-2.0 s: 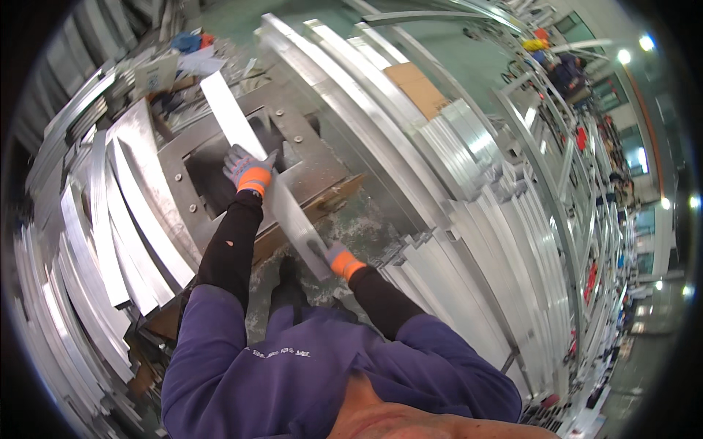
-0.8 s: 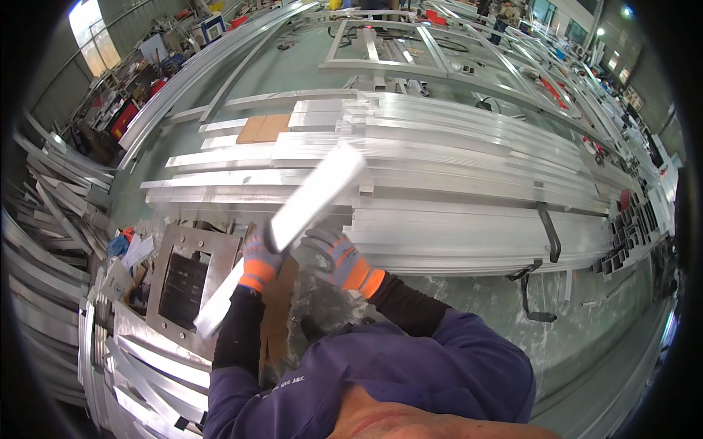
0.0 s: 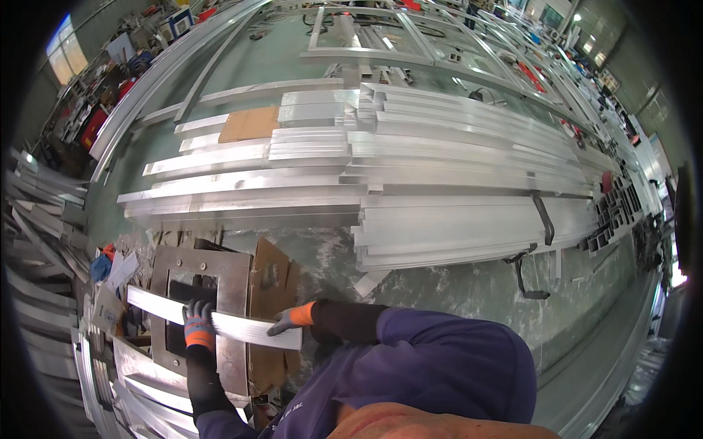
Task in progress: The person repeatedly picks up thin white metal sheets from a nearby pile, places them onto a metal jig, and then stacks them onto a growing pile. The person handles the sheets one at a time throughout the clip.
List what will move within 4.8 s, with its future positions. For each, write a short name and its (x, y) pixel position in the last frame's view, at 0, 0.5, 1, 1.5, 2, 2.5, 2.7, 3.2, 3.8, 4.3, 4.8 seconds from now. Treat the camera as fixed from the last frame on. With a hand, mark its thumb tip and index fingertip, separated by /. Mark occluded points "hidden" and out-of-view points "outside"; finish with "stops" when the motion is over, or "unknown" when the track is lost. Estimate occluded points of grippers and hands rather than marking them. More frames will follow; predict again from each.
ribbed silver aluminium profile: (214, 322) (261, 323) (347, 321) (257, 311) (204, 308) (281, 316) (314, 316) (395, 234) (555, 154) (562, 150) (548, 140)
left hand: (211, 320)/(211, 304) (246, 325)/(238, 308) (313, 322)/(306, 304) (236, 323)/(219, 300) (200, 314)/(192, 297) (266, 323)/(255, 304) (289, 323)/(278, 305) (342, 251)/(348, 233) (358, 270)/(344, 248) (353, 314)/(329, 309) (358, 323)/(332, 322)
right hand: (270, 334)/(277, 324) (313, 329)/(316, 325) (380, 312)/(381, 307) (307, 331)/(306, 312) (279, 334)/(264, 303) (352, 335)/(337, 306) (373, 332)/(358, 304) (417, 288)/(415, 264) (520, 189)/(522, 187) (541, 160)/(540, 163) (520, 148)/(521, 155)

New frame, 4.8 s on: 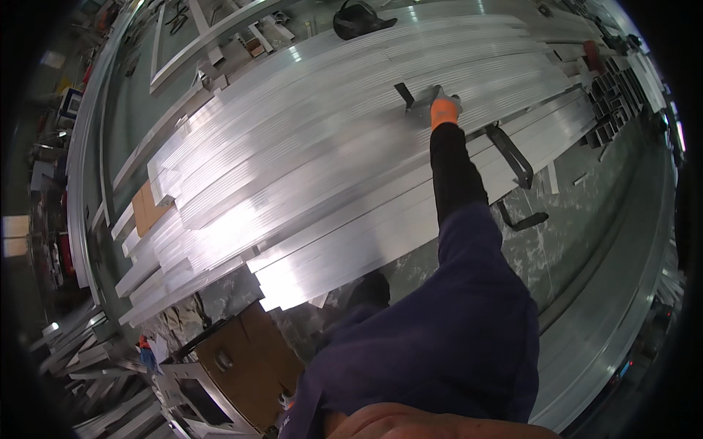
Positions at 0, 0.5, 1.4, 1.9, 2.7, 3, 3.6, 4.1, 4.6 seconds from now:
ribbed silver aluminium profile: hidden (280, 164) (285, 164) (300, 152) (304, 166) (308, 165) hidden hidden hidden
left hand: (294, 379)/(278, 380) (304, 379)/(289, 381) (263, 344)/(253, 336) (186, 227)/(182, 210) (200, 226)/(201, 218) (206, 220)/(201, 216) (257, 265)/(244, 264) (292, 403)/(285, 413) (258, 425)/(266, 433)
right hand: (435, 85)/(444, 93) (387, 98)/(383, 118) (397, 92)/(398, 98) (404, 96)/(404, 97) (406, 114)/(407, 113) (410, 109)/(415, 104) (432, 125)/(433, 120) (366, 188)/(370, 185) (304, 352)/(301, 344)

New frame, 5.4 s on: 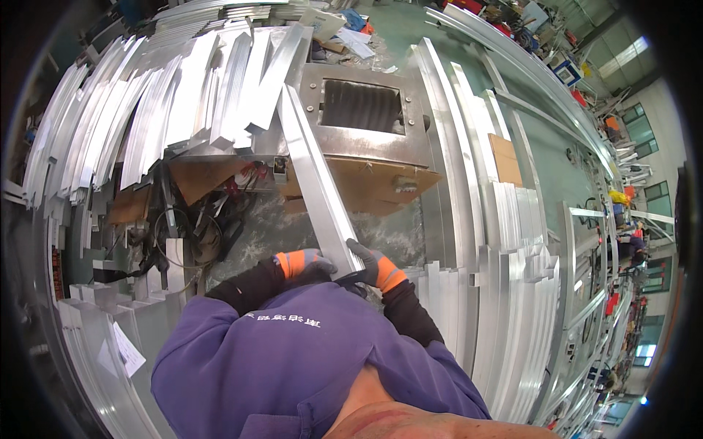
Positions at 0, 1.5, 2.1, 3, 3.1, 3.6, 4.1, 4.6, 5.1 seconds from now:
ribbed silver aluminium profile: (316, 181) (377, 82) (384, 137) (387, 165) (383, 144) (381, 85) (389, 127) (395, 206) (454, 198)
left hand: (333, 268)/(339, 269) (372, 149)/(364, 138) (389, 151)/(369, 132) (370, 156)/(379, 161) (368, 145)/(375, 155) (360, 153)/(360, 145) (397, 131)/(375, 102) (403, 200)/(380, 183) (451, 208)/(462, 184)
right hand: (347, 269)/(347, 241) (379, 136)/(379, 154) (370, 219)/(375, 238) (392, 255)/(377, 256) (391, 223)/(376, 232) (377, 128)/(381, 140) (377, 215)/(382, 225) (384, 291)/(396, 294) (453, 260)/(477, 251)

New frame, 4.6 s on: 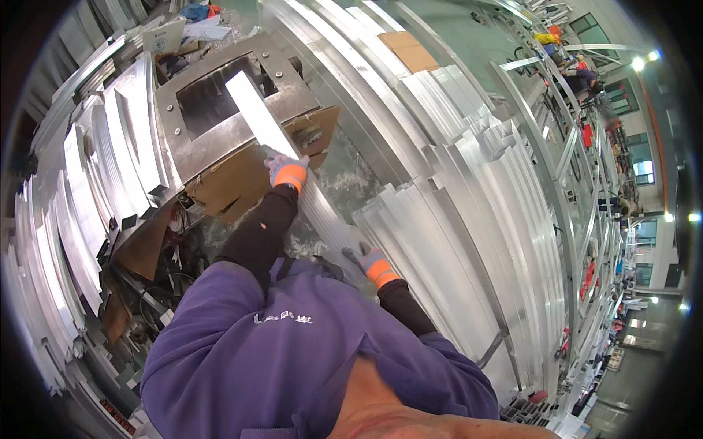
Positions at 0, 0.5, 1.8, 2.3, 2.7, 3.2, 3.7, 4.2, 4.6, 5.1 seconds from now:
ribbed silver aluminium profile: (294, 176) (348, 131) (276, 162) (275, 147) (244, 98) (267, 140) (356, 224) (382, 265) (470, 249) (505, 222)
left hand: (308, 157)/(279, 155) (354, 141)/(353, 109) (285, 173)/(297, 166) (266, 153)/(278, 133) (232, 100)/(249, 77) (266, 144)/(279, 124) (349, 231)/(366, 214) (370, 263)/(397, 238) (312, 210)/(314, 180) (269, 266)/(248, 245)
right hand: (345, 254)/(361, 246) (383, 198)/(404, 175) (326, 229)/(323, 235) (328, 231)/(327, 223) (268, 174)/(295, 143) (319, 231)/(330, 203) (363, 266)/(385, 247) (371, 274)/(392, 261) (462, 267)/(485, 258) (503, 233)/(517, 228)

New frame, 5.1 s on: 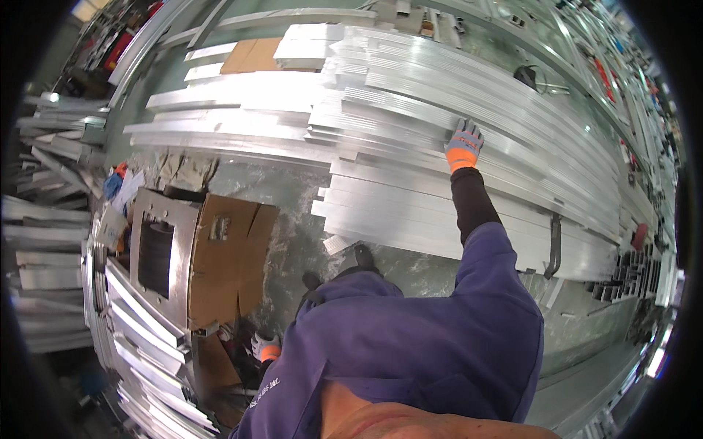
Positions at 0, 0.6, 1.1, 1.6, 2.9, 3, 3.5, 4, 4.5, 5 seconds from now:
ribbed silver aluminium profile: (139, 313) (139, 313) (140, 312) (146, 320) (178, 293) (183, 294) (204, 300) (170, 277) (139, 251) (152, 254)
left hand: (276, 335)/(253, 332) (228, 332)/(208, 337) (181, 323)/(168, 333) (178, 334)/(185, 329) (177, 279)/(174, 282) (180, 285)/(166, 289) (202, 291)/(189, 285) (174, 268)/(160, 264) (134, 239)/(125, 237) (154, 244)/(143, 243)
right hand: (453, 140)/(465, 120) (416, 157)/(429, 140) (306, 275)/(306, 252) (240, 325)/(241, 312) (213, 323)/(233, 319) (216, 324)/(233, 319) (251, 323)/(269, 317) (216, 296)/(234, 288) (161, 264)/(179, 261) (191, 271)/(206, 266)

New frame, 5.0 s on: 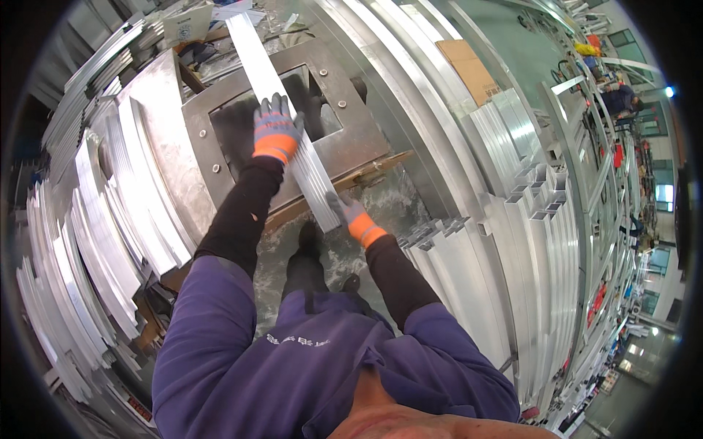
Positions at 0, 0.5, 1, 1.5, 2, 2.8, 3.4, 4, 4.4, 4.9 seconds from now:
ribbed silver aluminium profile: (282, 121) (342, 217) (313, 198) (272, 106) (277, 116) (349, 223) (364, 206) (314, 151) (338, 197) (360, 219)
left hand: (300, 116)/(282, 96) (376, 245)/(356, 220) (307, 196)/(298, 173) (295, 180)/(283, 165) (295, 110)/(259, 92) (363, 211)/(318, 188) (402, 234)/(417, 223) (322, 154)/(335, 149) (355, 214)/(367, 208) (359, 234)/(380, 215)
right hand: (328, 196)/(330, 198) (392, 299)/(390, 288) (387, 278)/(368, 271) (312, 170)/(320, 168) (322, 192)/(331, 194) (397, 308)/(400, 297) (443, 263)/(464, 238) (356, 218)/(355, 223) (379, 269)/(380, 259) (414, 288)/(404, 284)

